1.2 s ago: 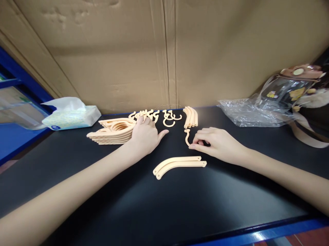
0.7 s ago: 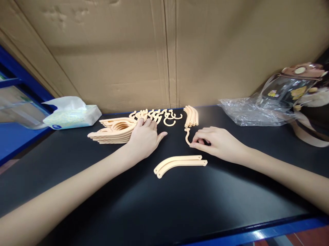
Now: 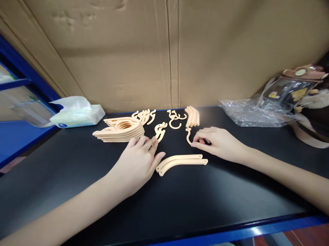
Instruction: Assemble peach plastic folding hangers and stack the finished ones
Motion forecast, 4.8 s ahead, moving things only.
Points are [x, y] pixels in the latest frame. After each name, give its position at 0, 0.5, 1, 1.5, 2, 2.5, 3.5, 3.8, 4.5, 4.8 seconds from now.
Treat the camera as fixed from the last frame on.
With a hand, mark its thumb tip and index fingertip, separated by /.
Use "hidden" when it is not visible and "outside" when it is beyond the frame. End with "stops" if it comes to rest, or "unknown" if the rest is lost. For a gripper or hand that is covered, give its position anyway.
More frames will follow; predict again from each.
peach plastic hanger hook: [188, 138] [188, 138] [188, 138] [188, 138] [188, 138] [188, 138] [192, 141] [188, 139] [185, 128] [185, 129]
pair of small peach hanger clips: [160, 132] [168, 139] [166, 137] [165, 136] [165, 137] [169, 138] [172, 137] stops
curved peach hanger arm: [182, 162] [182, 162] [182, 162] [182, 162] [182, 162] [182, 162] [182, 162] [182, 162] [189, 157] [166, 149]
left hand: [163, 154]/[158, 143] [162, 149]/[164, 148] [161, 146]/[165, 144] [160, 147]/[166, 143] [157, 145]/[162, 146] [159, 146]/[166, 143] [171, 171]/[165, 165] [174, 169]/[168, 166] [178, 155]/[170, 155] [164, 136]/[165, 141]
right hand: [193, 145]/[198, 147] [189, 138]/[189, 141] [174, 133]/[173, 129] [174, 133]/[172, 131] [172, 135]/[171, 134] [192, 134]/[193, 138] [197, 136]/[191, 134] [194, 136]/[194, 138] [190, 137]/[193, 141] [191, 138]/[192, 142]

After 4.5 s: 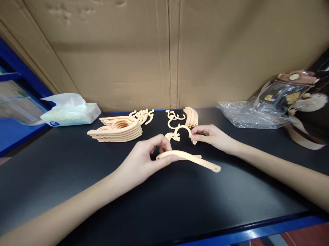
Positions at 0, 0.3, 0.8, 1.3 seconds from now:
curved peach hanger arm: [189, 157] [165, 149] [154, 146] [152, 145]
left hand: [178, 155]/[169, 156] [164, 135]/[164, 141] [172, 159]/[169, 158] [168, 151]/[160, 160]
right hand: [190, 137]/[192, 142] [190, 138]/[192, 142] [190, 138]/[191, 139] [191, 137]/[186, 123]

